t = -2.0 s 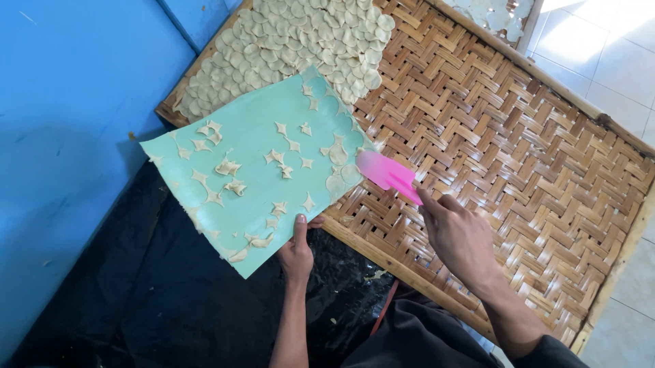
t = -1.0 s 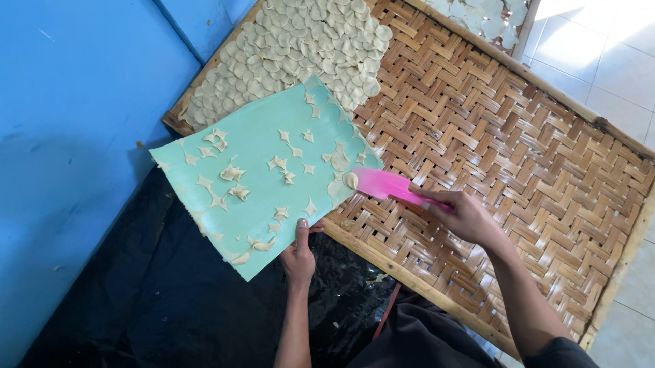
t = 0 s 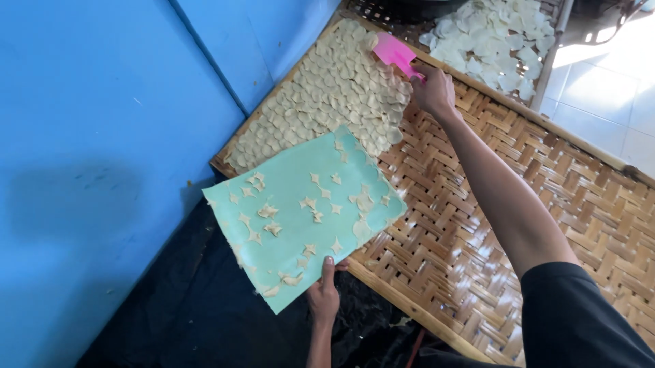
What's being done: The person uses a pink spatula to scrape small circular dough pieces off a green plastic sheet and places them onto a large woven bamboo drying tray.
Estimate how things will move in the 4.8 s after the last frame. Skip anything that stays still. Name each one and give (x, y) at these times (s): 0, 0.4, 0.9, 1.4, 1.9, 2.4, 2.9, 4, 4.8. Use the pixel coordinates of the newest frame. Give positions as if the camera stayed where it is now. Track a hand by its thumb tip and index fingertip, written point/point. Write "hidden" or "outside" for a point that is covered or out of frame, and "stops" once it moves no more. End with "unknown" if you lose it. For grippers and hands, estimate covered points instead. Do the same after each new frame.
pink spatula: (396, 54) (389, 52) (387, 117) (395, 218) (366, 211) (391, 218) (387, 216) (390, 223) (371, 225)
round dough piece: (360, 229) (360, 229) (360, 229) (360, 229) (360, 229) (360, 229) (360, 229) (357, 231) (337, 225)
right hand: (413, 78)/(414, 66) (419, 76)/(406, 57) (423, 148)/(414, 133) (441, 247)/(428, 227) (411, 230)/(396, 215) (442, 236)/(426, 221) (440, 229)/(419, 216) (434, 233)/(423, 221) (415, 238)/(403, 228)

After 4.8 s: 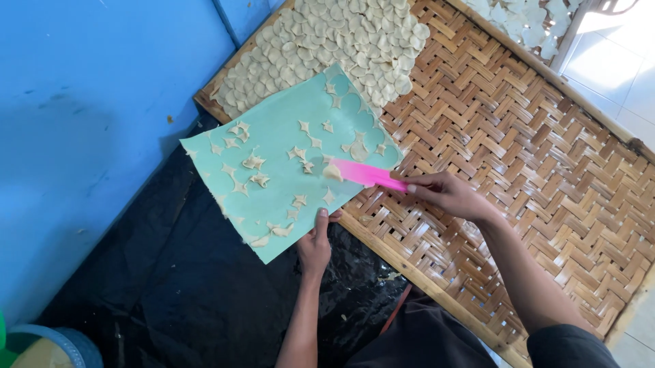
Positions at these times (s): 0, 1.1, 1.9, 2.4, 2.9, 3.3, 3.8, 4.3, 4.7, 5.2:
pink spatula: (367, 176) (418, 6) (396, 138) (380, 131) (389, 139) (387, 134) (383, 143) (373, 118) (401, 145) (393, 148)
round dough piece: (333, 172) outside hidden hidden hidden hidden hidden hidden hidden hidden
right hand: (411, 192)/(399, 181) (438, 41)/(433, 22) (430, 171)/(423, 152) (422, 156)/(408, 141) (436, 156)/(423, 143) (429, 149)/(416, 136) (417, 162)/(414, 149) (409, 145)/(404, 130) (435, 167)/(437, 152) (428, 166)/(425, 151)

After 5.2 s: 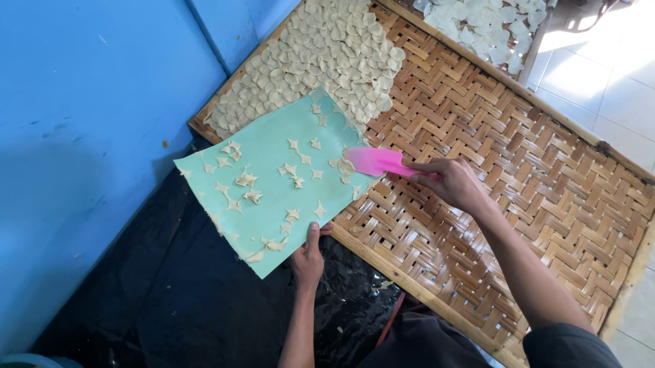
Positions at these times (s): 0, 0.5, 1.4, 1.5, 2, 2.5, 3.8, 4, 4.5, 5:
pink spatula: (381, 163) (379, 167) (372, 208) (377, 189) (415, 32) (400, 21) (365, 213) (352, 246) (362, 297) (339, 303)
green plastic sheet: (280, 179) (282, 179) (287, 180) (286, 180) (286, 183) (290, 187) (265, 345) (261, 329) (256, 314) (240, 313)
round dough piece: (346, 167) (346, 169) (341, 212) (344, 187) (390, 13) hidden hidden hidden hidden hidden
left hand: (314, 224)/(322, 219) (314, 223)/(322, 219) (316, 226)/(324, 222) (315, 226)/(324, 223) (316, 227)/(323, 223) (319, 227)/(326, 224) outside outside/(191, 358) outside outside
right hand: (415, 178)/(411, 165) (417, 181)/(412, 172) (419, 220)/(409, 213) (421, 209)/(411, 200) (428, 66)/(432, 53) (414, 50)/(413, 34) (408, 243)/(397, 220) (402, 271)/(391, 251) (410, 324)/(395, 302) (385, 308)/(383, 299)

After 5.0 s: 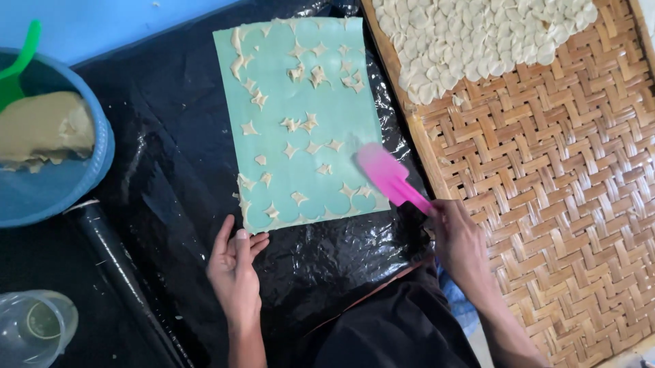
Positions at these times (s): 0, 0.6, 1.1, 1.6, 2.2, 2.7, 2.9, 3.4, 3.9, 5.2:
pink spatula: (391, 179) (400, 183) (390, 195) (316, 212) (333, 153) (301, 204) (296, 173) (372, 195) (381, 121) (329, 135)
green plastic sheet: (302, 123) (316, 117) (315, 115) (322, 117) (318, 120) (324, 122) (327, 124) (336, 128) (298, 174) (297, 188)
clump of dough scraps: (300, 124) (300, 124) (300, 124) (300, 124) (306, 143) (312, 144) (312, 144) (287, 177) stops
left hand: (242, 232)/(234, 216) (247, 225)/(254, 214) (250, 224)/(251, 214) (259, 231)/(272, 217) (285, 232)/(289, 220) (310, 225)/(330, 224) (312, 226)/(333, 226) (312, 219)/(328, 219) (268, 278)/(264, 262) (260, 252)/(260, 255)
right hand: (432, 210)/(434, 202) (440, 226)/(432, 196) (426, 248)/(420, 210) (359, 254)/(346, 219) (384, 199)/(370, 166) (373, 213)/(334, 193) (362, 199)/(329, 170) (430, 212)/(406, 190) (422, 168)/(417, 136) (373, 183)/(362, 146)

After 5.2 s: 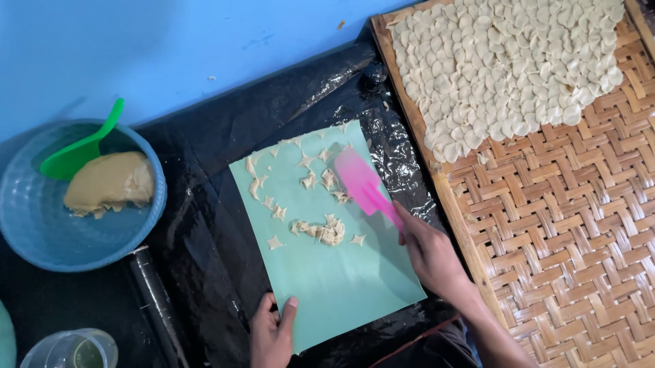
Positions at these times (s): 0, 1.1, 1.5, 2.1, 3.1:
pink spatula: (365, 188) (382, 158) (349, 141) (310, 157) (342, 147)
green plastic sheet: (326, 233) (329, 233) (327, 231) (325, 230) (332, 220)
left hand: (293, 300)/(292, 301) (293, 295)/(292, 300) (289, 294)/(289, 292) (286, 292)/(286, 289) (292, 281)/(292, 281)
right hand: (409, 235)/(398, 199) (425, 199)/(412, 167) (396, 172)/(380, 145) (375, 171)/(344, 149) (403, 168)/(380, 145)

